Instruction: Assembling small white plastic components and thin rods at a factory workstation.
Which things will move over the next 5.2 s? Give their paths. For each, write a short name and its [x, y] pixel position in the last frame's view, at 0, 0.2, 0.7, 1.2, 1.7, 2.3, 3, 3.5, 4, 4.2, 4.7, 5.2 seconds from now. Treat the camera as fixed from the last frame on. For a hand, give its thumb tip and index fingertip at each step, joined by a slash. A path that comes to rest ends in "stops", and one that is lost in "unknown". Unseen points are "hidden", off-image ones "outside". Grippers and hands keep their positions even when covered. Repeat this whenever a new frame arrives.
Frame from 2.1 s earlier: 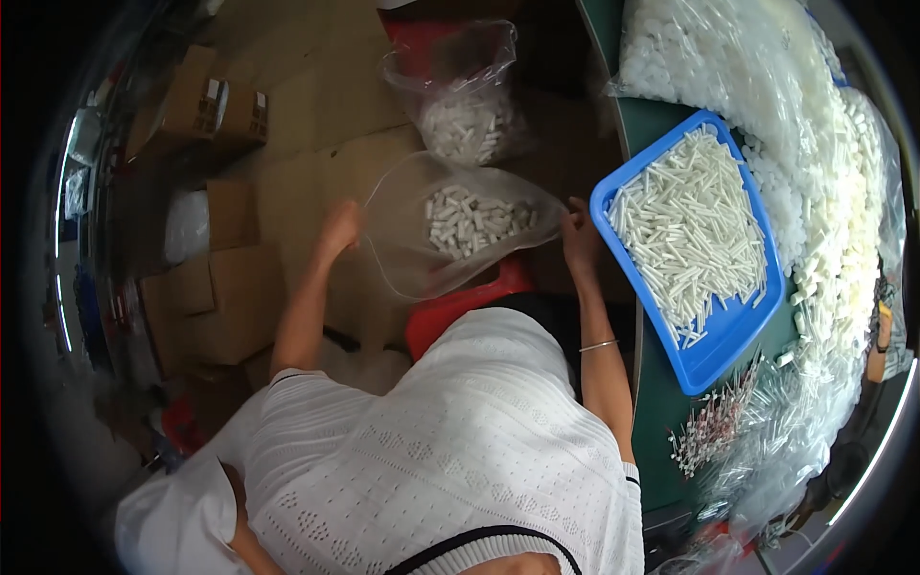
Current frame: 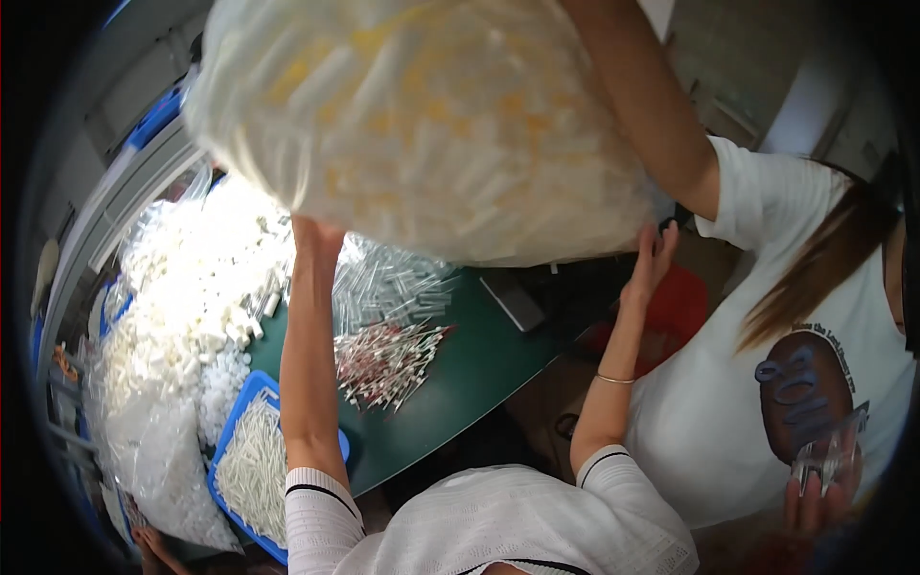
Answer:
large bag of cream foam cylinders: [424, 122] [437, 117] [523, 87] [522, 118] [604, 248] [486, 140] [487, 120] [483, 138] [482, 108] [488, 113] [472, 132] [472, 132]
left hand: [307, 183]/[330, 172] [344, 194]/[361, 173] [253, 188]/[280, 176] [391, 204]/[420, 193] [479, 251]/[506, 239] [446, 147]/[469, 143] [488, 137]/[498, 135] [455, 200]/[462, 201] [484, 161]/[485, 163] [497, 184]/[488, 174] [376, 356]/[378, 336] [410, 416]/[408, 396]
right hand: [654, 228]/[679, 225] [661, 216]/[654, 201] [742, 47]/[744, 43] [809, 89]/[823, 91] [842, 310]/[868, 287] [711, 165]/[710, 153] [655, 135]/[654, 135] [633, 120]/[630, 120] [609, 118]/[616, 112] [583, 105]/[592, 86] [410, 227]/[395, 220] [431, 374]/[426, 369]

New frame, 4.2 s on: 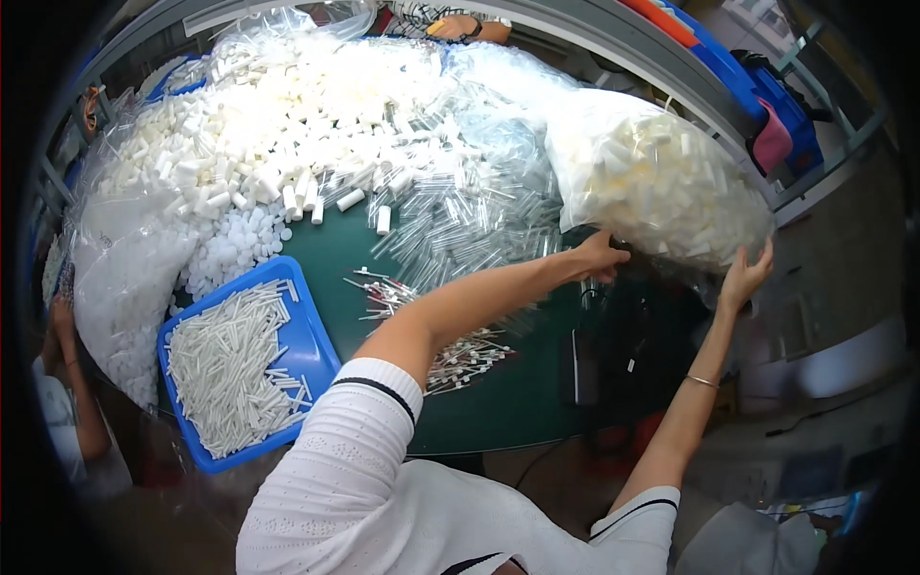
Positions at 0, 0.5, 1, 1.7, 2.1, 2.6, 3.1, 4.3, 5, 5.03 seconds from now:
thin rod with red wires: hidden hidden hidden [404, 383] [425, 390] [388, 415] [420, 386] [371, 417] stops
round translucent white cap: hidden hidden hidden hidden hidden hidden [284, 235] [361, 415] [377, 409] [379, 408]
left hand: [628, 250]/[623, 232] [434, 344]/[447, 324] [418, 409]/[430, 391] [412, 391]/[409, 388] [415, 404]/[411, 396] [268, 270]/[270, 266] [293, 247]/[290, 237] [356, 422]/[358, 401] [305, 392]/[298, 386] [308, 390]/[299, 385]
right hand: [739, 243]/[756, 235] [546, 240]/[536, 223] [463, 382]/[463, 375] [471, 384]/[475, 376] [430, 389]/[414, 377] [390, 419]/[389, 418] [419, 395]/[411, 391] [372, 423]/[374, 418] [378, 419]/[370, 402] [380, 416]/[373, 398]

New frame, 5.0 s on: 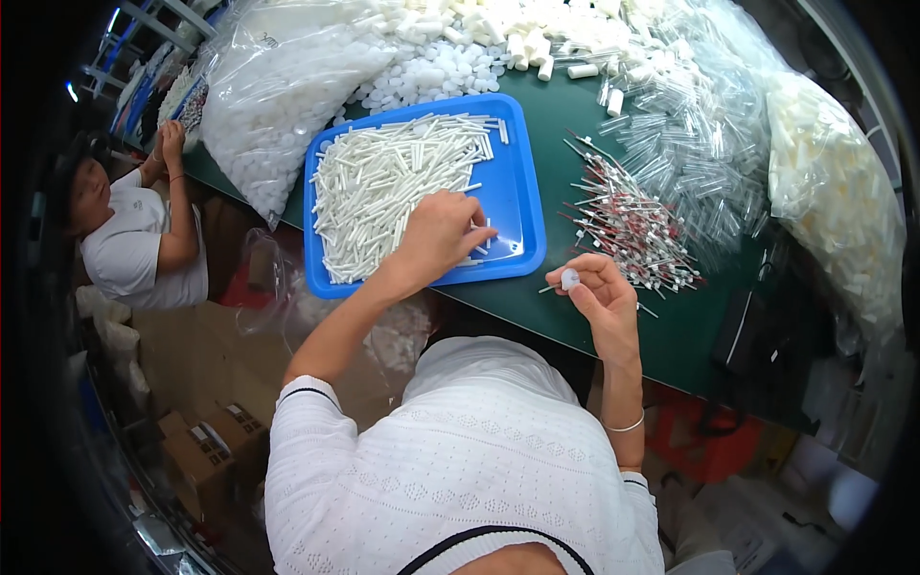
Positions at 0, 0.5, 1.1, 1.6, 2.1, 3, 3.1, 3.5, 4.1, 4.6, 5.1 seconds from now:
thin rod with red wires: [559, 285] [577, 227] [546, 232] [591, 219] hidden hidden hidden hidden hidden hidden hidden
round translucent white cap: [571, 279] [594, 228] [552, 235] [595, 222] [634, 253] [564, 253] [569, 255] [585, 268] [604, 277] [564, 295] [555, 299]
thin white sleeve: [482, 249] [519, 220] [531, 232] [574, 207] [615, 245] hidden hidden hidden hidden hidden hidden
white foam cylinder: hidden hidden hidden hidden [537, 76] [539, 242] [544, 243] [562, 251] [579, 266] [549, 295] [532, 297]
clear tube: hidden hidden hidden hidden hidden hidden hidden hidden [540, 259] [537, 294] [528, 296]
left hand: [485, 235]/[476, 226] [513, 228]/[514, 219] [521, 239]/[527, 229] [547, 120]/[551, 120] [535, 93]/[520, 94] [530, 254]/[536, 227] [538, 251]/[543, 229] [569, 66]/[561, 59] [550, 271]/[569, 251] [541, 297]/[548, 294] [541, 304]/[537, 292]
right hand: [569, 287]/[567, 266] [596, 240]/[595, 209] [559, 238]/[556, 225] [585, 228]/[593, 209] [631, 254]/[626, 235] [555, 264]/[562, 243] [555, 260]/[565, 238] [569, 266]/[577, 244] [581, 279]/[584, 257] [563, 307]/[568, 286] [553, 306]/[548, 289]

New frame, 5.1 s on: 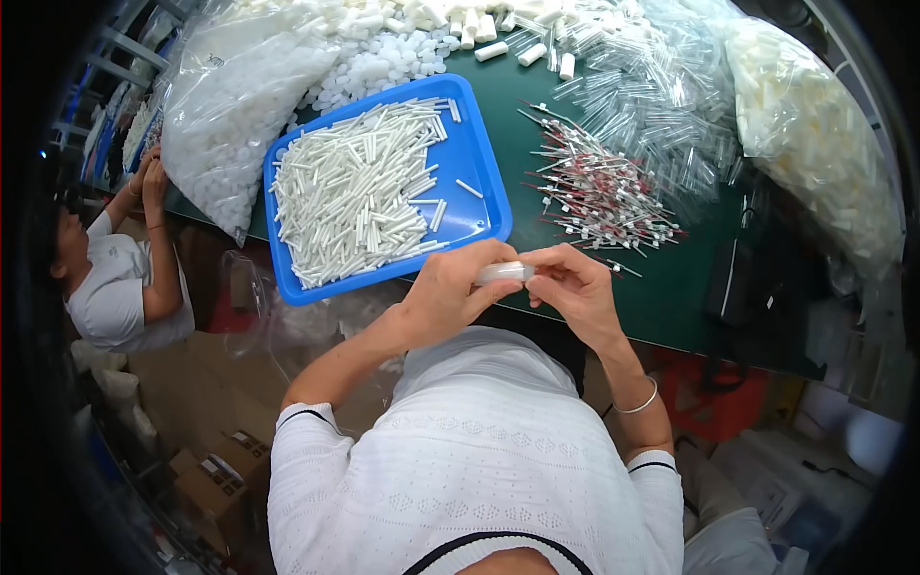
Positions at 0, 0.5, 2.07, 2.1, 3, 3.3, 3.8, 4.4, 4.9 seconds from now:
clear plastic bag of assembled cartridges: [359, 367] [359, 367] [359, 367] [359, 367] [326, 353] [330, 349] [348, 331] stops
white foam cylinder: [503, 273] [523, 278] hidden hidden hidden hidden hidden hidden hidden
clear tube: [499, 273] [520, 278] hidden hidden hidden hidden hidden hidden hidden
thin rod with red wires: hidden hidden [617, 255] [613, 254] [526, 261] [527, 268] [552, 248] [556, 260] [563, 258]
left hand: [513, 279]/[508, 267] [527, 292]/[518, 280] [336, 336]/[338, 338] [341, 339]/[341, 341] [420, 326]/[421, 327] [376, 312]/[386, 326] [327, 294]/[338, 289] [420, 61]/[420, 54] [447, 70]/[442, 66]
right hand: [526, 280]/[518, 263] [534, 283]/[524, 264] [613, 262]/[609, 251] [618, 261]/[614, 252] [523, 264]/[521, 256] [523, 269]/[516, 267] [554, 254]/[546, 259] [556, 264]/[543, 264] [563, 264]/[553, 267]

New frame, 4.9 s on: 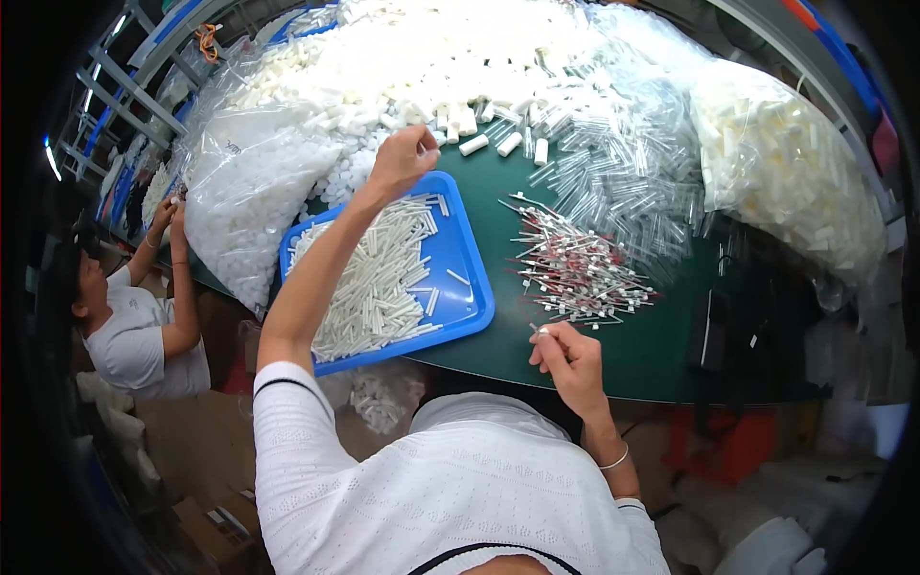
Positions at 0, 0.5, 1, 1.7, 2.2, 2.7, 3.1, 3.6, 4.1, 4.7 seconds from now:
thin rod with red wires: [542, 332] [505, 327] [512, 339] [507, 335] [511, 337] [521, 301] [511, 309] [521, 321] hidden hidden
round translucent white cap: [430, 148] [491, 312] [485, 320] [501, 333] [519, 330] [536, 295] [524, 307] [527, 319] [538, 299] [567, 301]
thin white sleeve: [457, 277] [457, 277] [457, 277] [457, 277] [463, 277] [489, 310] [489, 312] [512, 321] [518, 298] [539, 297]
left hand: [439, 164]/[435, 161] [478, 312]/[495, 298] [472, 321]/[490, 304] [493, 342]/[498, 320] [461, 282]/[464, 275] [485, 316]/[492, 306] [485, 316]/[488, 308] [503, 324]/[503, 313] [499, 308]/[505, 299] [472, 151]/[464, 142]
right hand: [542, 337]/[534, 340] [508, 333]/[505, 337] [517, 341]/[522, 350] [504, 334]/[494, 337] [519, 332]/[507, 319] [546, 301]/[532, 279] [525, 312]/[519, 291] [520, 326]/[518, 312] [534, 300]/[529, 297] [565, 309]/[568, 288]

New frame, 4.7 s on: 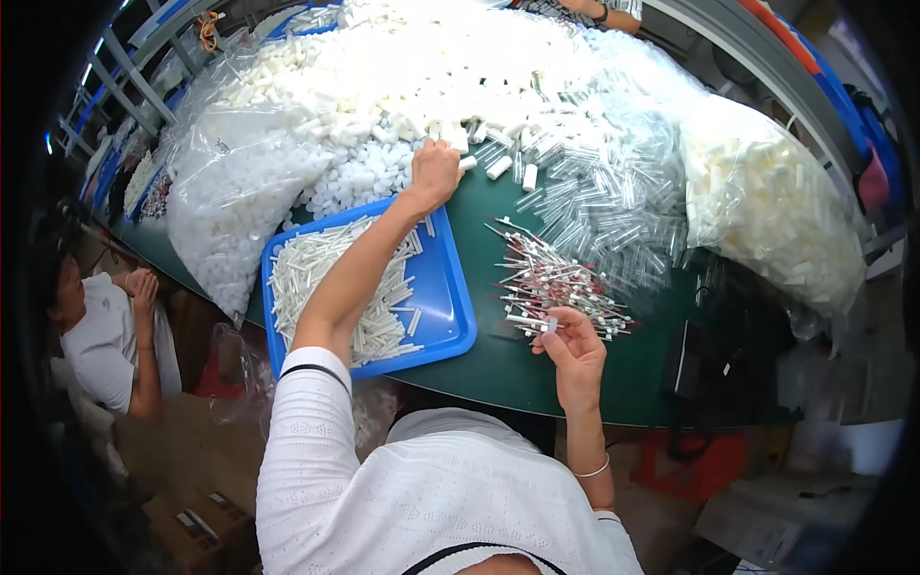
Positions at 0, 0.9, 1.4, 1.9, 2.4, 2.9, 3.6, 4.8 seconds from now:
round translucent white cap: [551, 325] [510, 328] [544, 338] [558, 353] [522, 365] [499, 367] [493, 360] hidden
white foam cylinder: [464, 165] [483, 325] [525, 327] [538, 343] [497, 364] [488, 367] [476, 362] [452, 389]
clear tube: hidden hidden hidden [497, 326] [478, 356] [484, 366] [474, 361] [448, 385]
left hand: [464, 170]/[457, 160] [474, 337]/[476, 313] [529, 198]/[514, 193] [493, 338]/[507, 320] [478, 369]/[486, 354] [482, 362]/[478, 369] [484, 371]/[478, 361] [442, 360]/[465, 371]
right hand: [548, 333]/[552, 312] [502, 338]/[505, 317] [535, 335]/[540, 317] [534, 351]/[534, 332] [503, 374]/[513, 339] [499, 370]/[502, 362] [495, 372]/[490, 352] [456, 404]/[462, 365]

